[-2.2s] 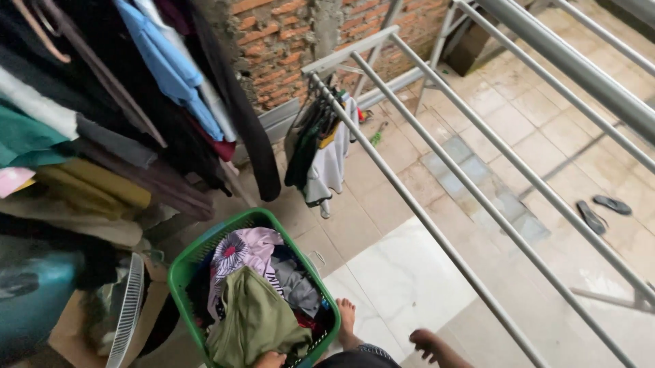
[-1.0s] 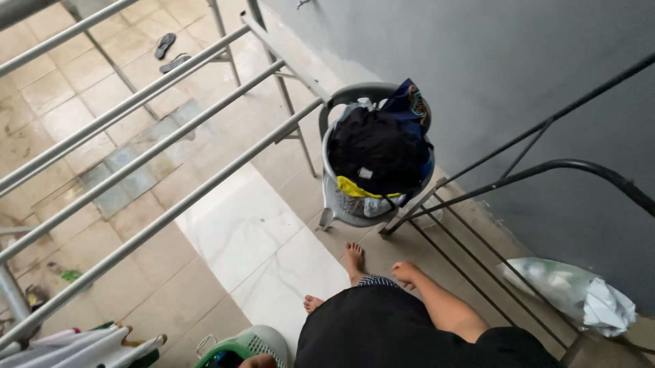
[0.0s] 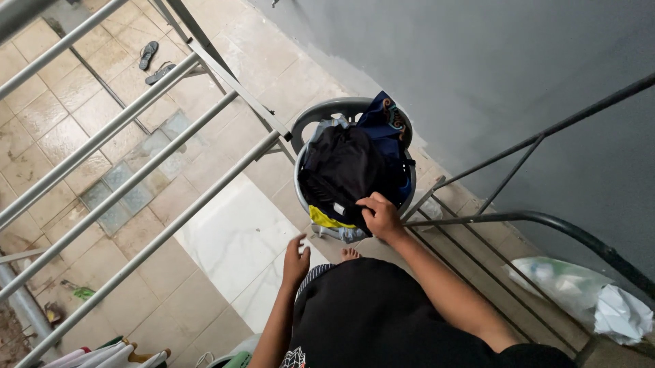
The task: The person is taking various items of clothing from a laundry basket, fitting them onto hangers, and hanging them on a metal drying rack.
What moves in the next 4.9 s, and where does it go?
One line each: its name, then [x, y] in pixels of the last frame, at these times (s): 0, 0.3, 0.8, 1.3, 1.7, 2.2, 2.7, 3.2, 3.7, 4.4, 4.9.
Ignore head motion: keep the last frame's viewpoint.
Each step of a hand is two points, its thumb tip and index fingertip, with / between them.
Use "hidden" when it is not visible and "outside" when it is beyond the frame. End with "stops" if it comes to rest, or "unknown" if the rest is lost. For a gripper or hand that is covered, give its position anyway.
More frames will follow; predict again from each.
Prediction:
black drawstring shorts: [343, 170] [335, 178] [373, 252] [366, 298] [393, 334] [457, 367] outside outside outside [375, 346] [382, 362]
left hand: [308, 248]/[305, 234] [322, 215]/[321, 194] [295, 252]/[297, 245] [296, 282]/[304, 272] [303, 297]/[310, 295] [399, 351]/[408, 342] outside outside outside outside outside
right hand: [365, 204]/[357, 202] [359, 223]/[351, 220] [378, 283]/[381, 241] [396, 360]/[401, 323] outside outside outside outside outside outside outside

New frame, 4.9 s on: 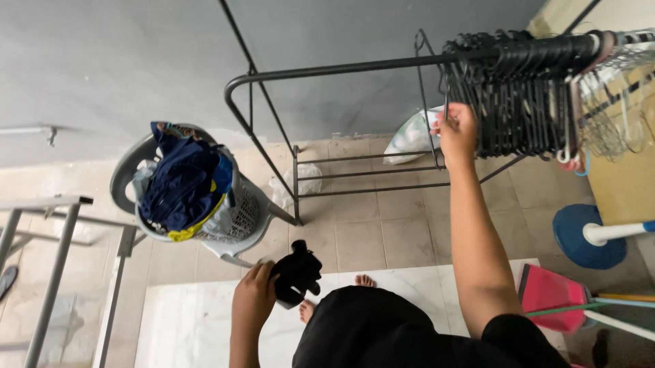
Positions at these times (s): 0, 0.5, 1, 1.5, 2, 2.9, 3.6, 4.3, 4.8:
black drawstring shorts: [296, 274] [303, 240] [298, 202] [299, 208] [311, 208] [326, 217] [313, 219] [319, 234] [314, 224]
black plastic hanger: [433, 97] [377, 167] [413, 141] [414, 154] [415, 164] [383, 190] [370, 188] [336, 201] [308, 194]
left hand: [274, 274]/[274, 264] [285, 226]/[288, 215] [274, 182]/[284, 170] [266, 175]/[279, 168] [275, 182]/[292, 172] [296, 185]/[303, 177] [250, 205]/[247, 192] [269, 235]/[265, 216] [267, 214]/[262, 211]
right hand: [440, 118]/[445, 109] [400, 173]/[396, 166] [415, 167]/[408, 159] [408, 181]/[408, 175] [415, 187]/[416, 181] [396, 206]/[391, 204] [403, 191]/[398, 189] [364, 196]/[357, 192] [335, 191]/[338, 189]

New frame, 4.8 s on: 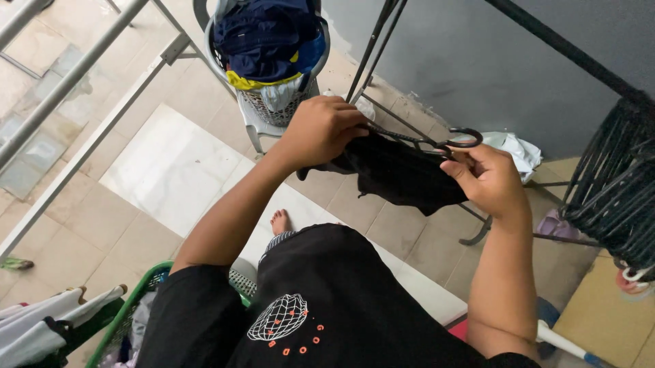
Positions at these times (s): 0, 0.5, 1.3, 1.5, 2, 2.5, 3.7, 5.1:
black drawstring shorts: [399, 174] [327, 155] [150, 161] [110, 173] [63, 223] [51, 266] [18, 324] [3, 324]
black plastic hanger: [418, 142] [325, 126] [74, 141] [15, 159] outside outside outside outside
left hand: [365, 131]/[362, 125] [248, 142]/[233, 121] [221, 273]/[222, 275] [210, 278]/[213, 277] [208, 281]/[212, 278] [208, 271]/[216, 271] [213, 277]/[223, 272] [200, 273]/[211, 273]
right hand: [443, 158]/[445, 158] [372, 136]/[366, 138] [132, 140]/[108, 138] [68, 156]/[41, 157] outside outside outside [122, 163]/[129, 164]

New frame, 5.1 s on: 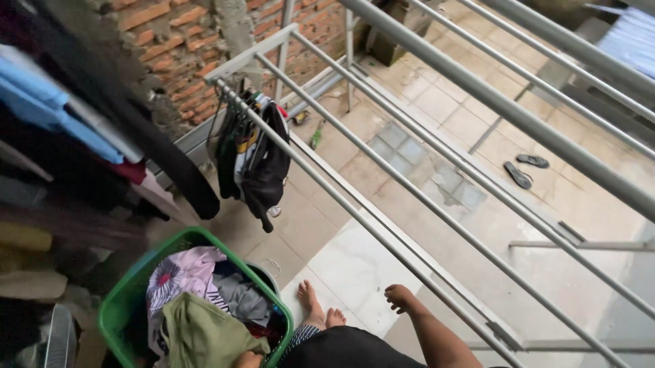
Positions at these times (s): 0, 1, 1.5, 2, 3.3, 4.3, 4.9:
left hand: [265, 350]/[262, 356] [265, 354]/[261, 344] [290, 361]/[280, 363] outside outside outside outside
right hand: [387, 294]/[385, 292] outside outside outside outside outside outside

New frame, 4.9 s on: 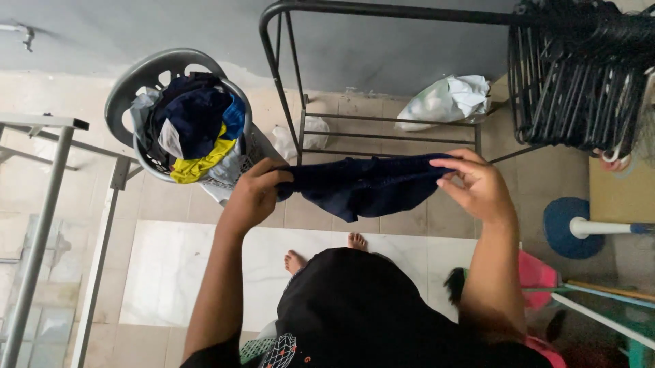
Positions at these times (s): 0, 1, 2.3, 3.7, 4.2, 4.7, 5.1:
navy shorts with patterned patch: [366, 186] [402, 137] [358, 130] [367, 148] [382, 164] [364, 149] [344, 149]
black plastic hanger: hidden hidden [502, 102] [416, 120] [408, 123] [379, 96] [358, 104]
left hand: [272, 183]/[294, 182] [374, 98]/[392, 90] [363, 86]/[386, 66] [330, 117]/[327, 102] [346, 147]/[352, 129] [318, 117]/[320, 124] [295, 123]/[299, 131]
right hand: [440, 180]/[435, 163] [510, 103]/[512, 97] [496, 131]/[501, 132] [450, 119]/[442, 123] [431, 116]/[427, 118] [444, 113]/[440, 98] [412, 121]/[411, 116]

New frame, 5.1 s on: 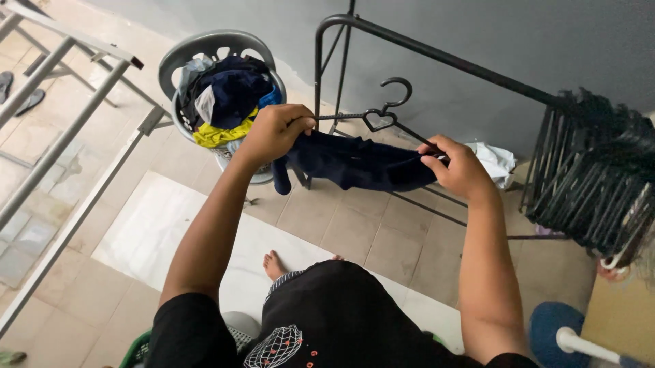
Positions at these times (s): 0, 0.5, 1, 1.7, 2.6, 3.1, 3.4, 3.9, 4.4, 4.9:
navy shorts with patterned patch: [353, 164] [291, 184] [155, 249] [21, 319] outside outside outside outside outside outside
black plastic hanger: [377, 122] [268, 130] [124, 211] outside outside outside outside outside outside outside
left hand: [314, 118]/[315, 125] [197, 157]/[201, 160] [38, 281]/[43, 279] [204, 337]/[201, 334] [189, 322]/[186, 332] [197, 317]/[196, 323] [198, 320]/[195, 325] [195, 324]/[194, 329] [197, 329]/[195, 328] [191, 319]/[190, 325]
right hand: [421, 155]/[422, 150] [317, 134]/[316, 140] [157, 196]/[156, 199] outside outside outside outside outside outside [141, 273]/[140, 275]

